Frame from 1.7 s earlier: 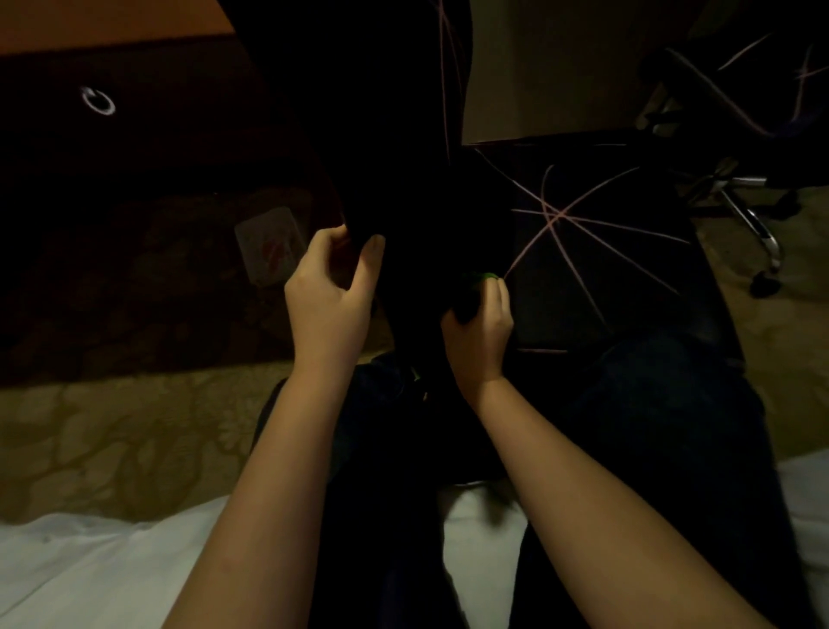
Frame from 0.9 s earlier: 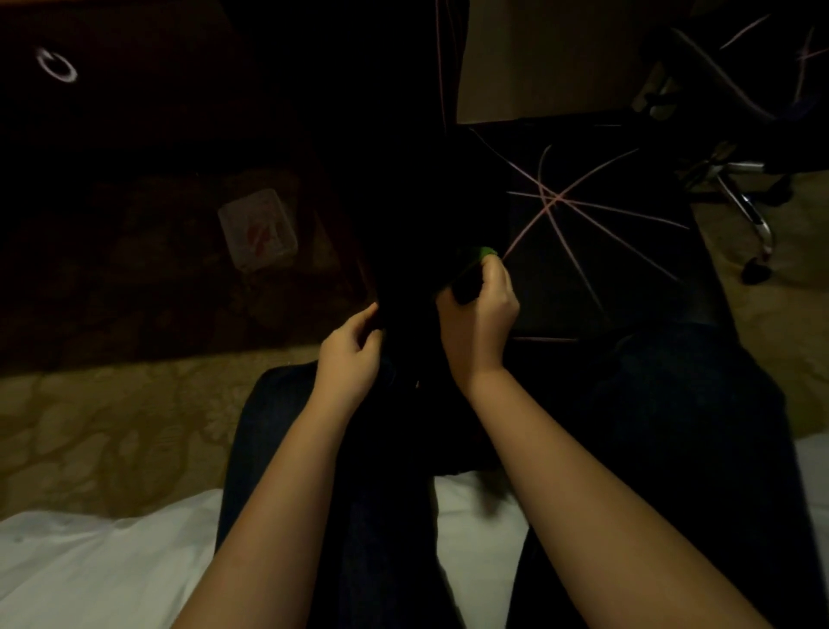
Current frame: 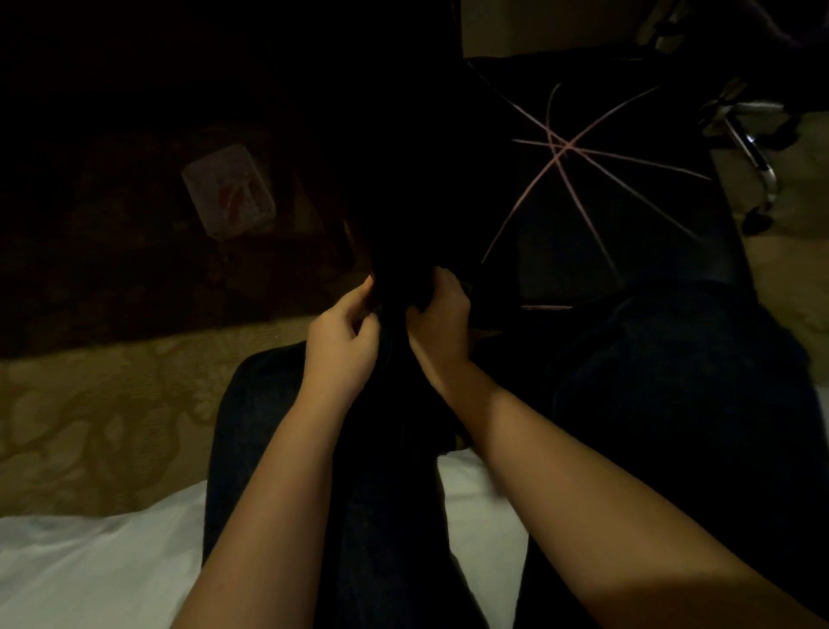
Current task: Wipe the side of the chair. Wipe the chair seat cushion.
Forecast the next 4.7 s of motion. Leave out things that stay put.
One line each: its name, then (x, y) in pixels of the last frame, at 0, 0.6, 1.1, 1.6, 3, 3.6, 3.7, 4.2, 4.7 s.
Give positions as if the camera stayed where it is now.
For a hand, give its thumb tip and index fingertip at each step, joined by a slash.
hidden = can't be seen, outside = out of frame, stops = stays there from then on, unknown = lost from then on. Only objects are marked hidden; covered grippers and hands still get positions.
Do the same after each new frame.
green cleaning cloth: (422, 288) (414, 298) (400, 290) (406, 309) (596, 291) (571, 302) (579, 306) (509, 302) (507, 320)
black swivel chair with pink star stitching: (538, 156) (544, 155) (551, 153) (547, 149) (601, 160) (601, 160) (601, 158) (611, 157) (627, 156)
left hand: (368, 313)/(369, 273) (365, 318)/(364, 267) (369, 317)/(365, 269) (366, 320)/(360, 270) (554, 345)/(550, 315) (533, 310)/(545, 297) (533, 310)/(543, 296) (492, 300)/(489, 288) (497, 322)/(492, 312)
right hand: (419, 295)/(421, 271) (410, 300)/(401, 292) (401, 294)/(397, 289) (404, 314)/(397, 322) (661, 261)/(632, 264) (632, 308)/(649, 287) (624, 316)/(647, 290) (576, 338)/(629, 297) (545, 368)/(553, 317)

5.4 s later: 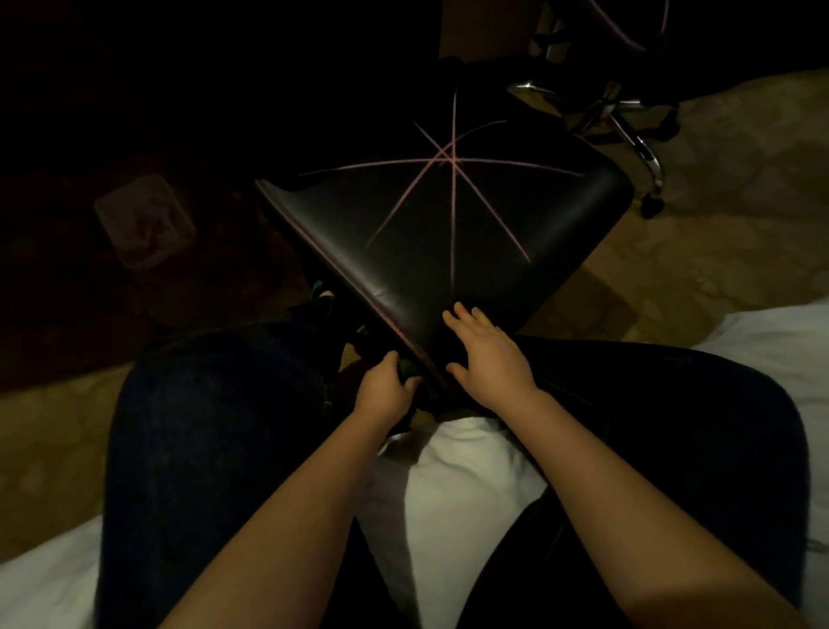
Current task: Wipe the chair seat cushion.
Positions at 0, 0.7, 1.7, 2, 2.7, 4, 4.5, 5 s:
green cleaning cloth: (408, 374) (443, 399) (417, 331) (407, 350) (412, 350) (415, 331) (441, 331) (396, 298)
left hand: (415, 378)/(403, 368) (445, 407)/(431, 393) (417, 332)/(406, 324) (443, 375)/(441, 354) (445, 370)/(450, 346) (453, 378)/(470, 339) (474, 375)/(490, 339) (404, 317)/(411, 281)
right hand: (450, 361)/(447, 307) (453, 356)/(448, 306) (459, 355)/(454, 307) (468, 353)/(456, 305) (473, 352)/(463, 303) (495, 350)/(483, 300) (516, 347)/(502, 292) (516, 351)/(501, 293)

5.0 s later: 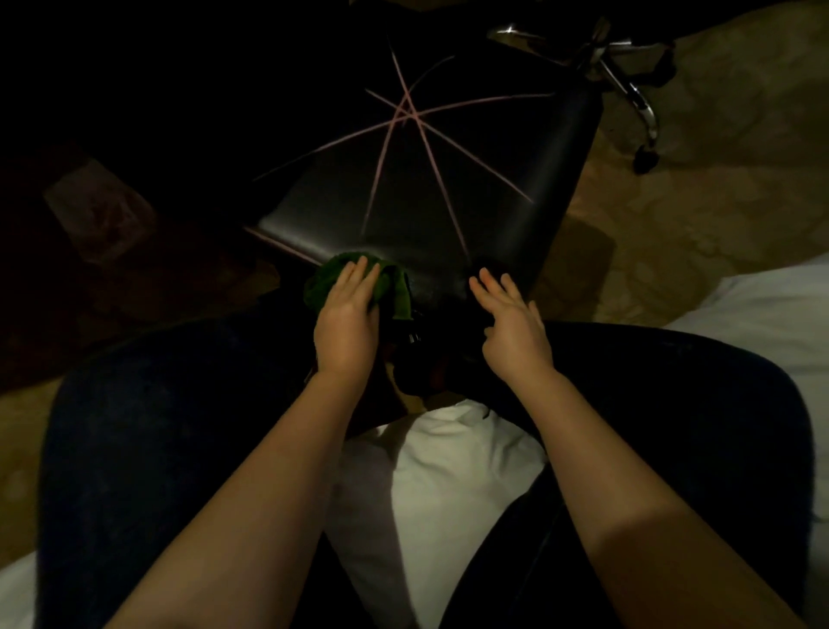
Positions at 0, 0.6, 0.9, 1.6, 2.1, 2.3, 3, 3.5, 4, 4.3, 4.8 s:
green cleaning cloth: (359, 285) (376, 301) (421, 310) (408, 300) (364, 283) (368, 288) (452, 277) (404, 264) (368, 258) (393, 267) (461, 261)
left hand: (370, 305)/(375, 265) (414, 333)/(427, 287) (471, 351)/(489, 306) (429, 357)/(447, 303) (372, 310)/(385, 261) (386, 317)/(399, 263) (476, 316)/(506, 269) (407, 295)/(433, 247) (379, 286)/(386, 237) (426, 307)/(439, 249) (489, 299)/(500, 260)
right hand: (495, 335)/(476, 272) (496, 332)/(480, 270) (501, 321)/(489, 265) (507, 326)/(495, 264) (508, 326)/(493, 264) (496, 324)/(493, 261) (532, 297)/(530, 242) (521, 293)/(527, 244) (526, 290)/(529, 239) (523, 294)/(531, 237) (519, 294)/(533, 235)

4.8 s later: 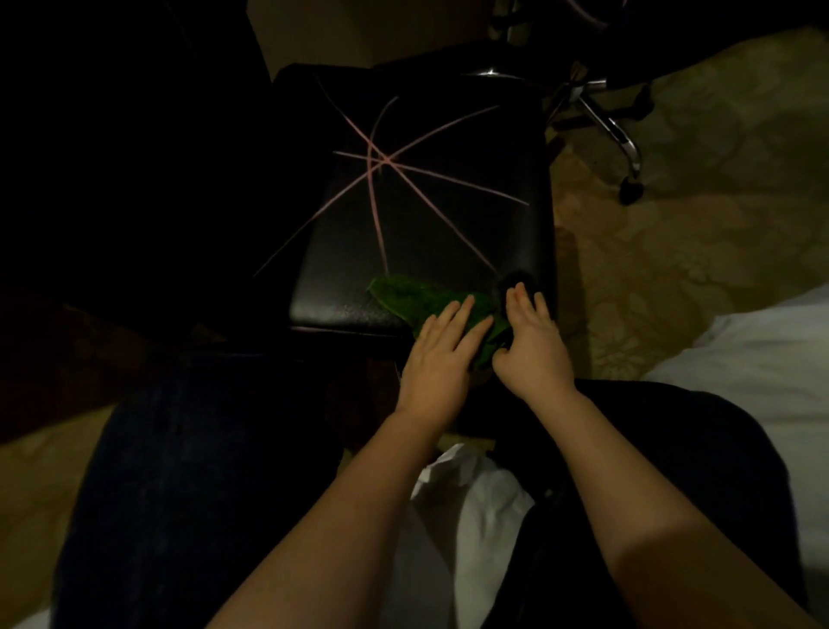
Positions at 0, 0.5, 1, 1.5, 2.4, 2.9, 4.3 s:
green cleaning cloth: (440, 316) (359, 317) (336, 315) (403, 311) (340, 315) (340, 310) (330, 307)
left hand: (470, 358)/(481, 314) (374, 350)/(381, 299) (352, 339)/(348, 291) (438, 345)/(447, 290) (341, 346)/(349, 288) (365, 335)/(359, 290) (326, 327)/(329, 284)

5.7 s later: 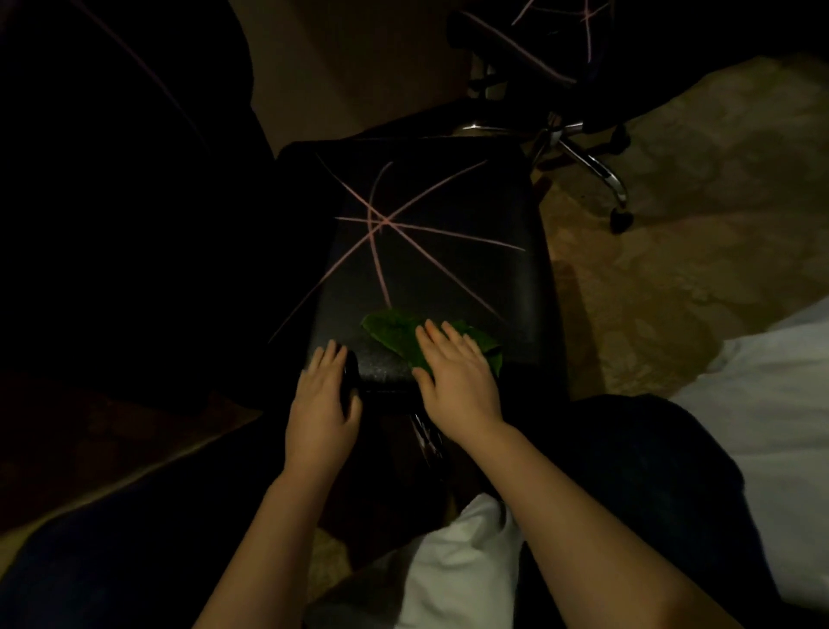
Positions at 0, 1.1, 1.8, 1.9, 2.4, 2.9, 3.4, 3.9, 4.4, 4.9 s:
green cleaning cloth: (427, 340) (527, 326) (416, 348) (397, 356) (404, 352) (510, 304) (466, 310) (364, 357) (383, 337) (496, 311)
black swivel chair with pink star stitching: (360, 228) (359, 235) (355, 234) (354, 235) (347, 236) (345, 234) stops
left hand: (353, 390)/(339, 342) (373, 385)/(348, 349) (374, 384)/(352, 351) (371, 384)/(353, 353) (349, 383)/(345, 351) (295, 388)/(279, 359) (298, 388)/(285, 361) (294, 391)/(283, 362) stops
right hand: (413, 363)/(415, 320) (558, 357)/(550, 326) (412, 371)/(393, 333) (384, 378)/(368, 340) (425, 372)/(399, 338) (535, 334)/(528, 305) (461, 334)/(458, 301) (307, 377)/(312, 351) (384, 354)/(370, 337) (523, 334)/(510, 293)

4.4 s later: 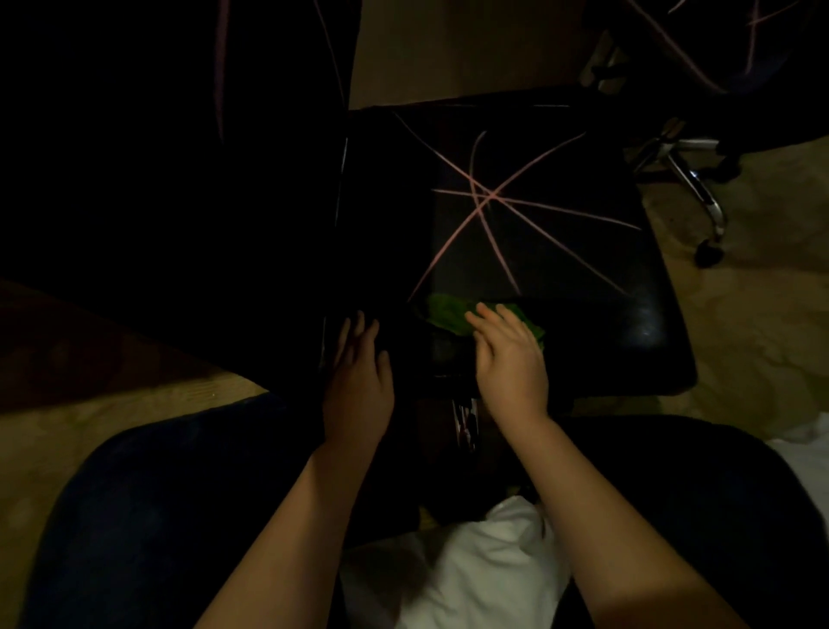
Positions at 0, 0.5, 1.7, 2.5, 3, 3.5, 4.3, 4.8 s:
green cleaning cloth: (479, 320) (603, 323) (440, 335) (559, 370) (402, 365) (453, 367) (533, 370) (441, 364)
left hand: (380, 350)/(372, 321) (375, 350)/(373, 321) (367, 362)/(355, 326) (369, 385)/(335, 345) (337, 390)/(317, 365) (341, 401)/(328, 367) (351, 389)/(338, 365) (338, 394)/(336, 365)
right hand: (476, 338)/(465, 316) (630, 355)/(624, 308) (429, 376)/(412, 347) (567, 383)/(560, 353) (405, 383)/(397, 359) (373, 396)/(361, 370) (540, 391)/(527, 360) (393, 380)/(384, 358)

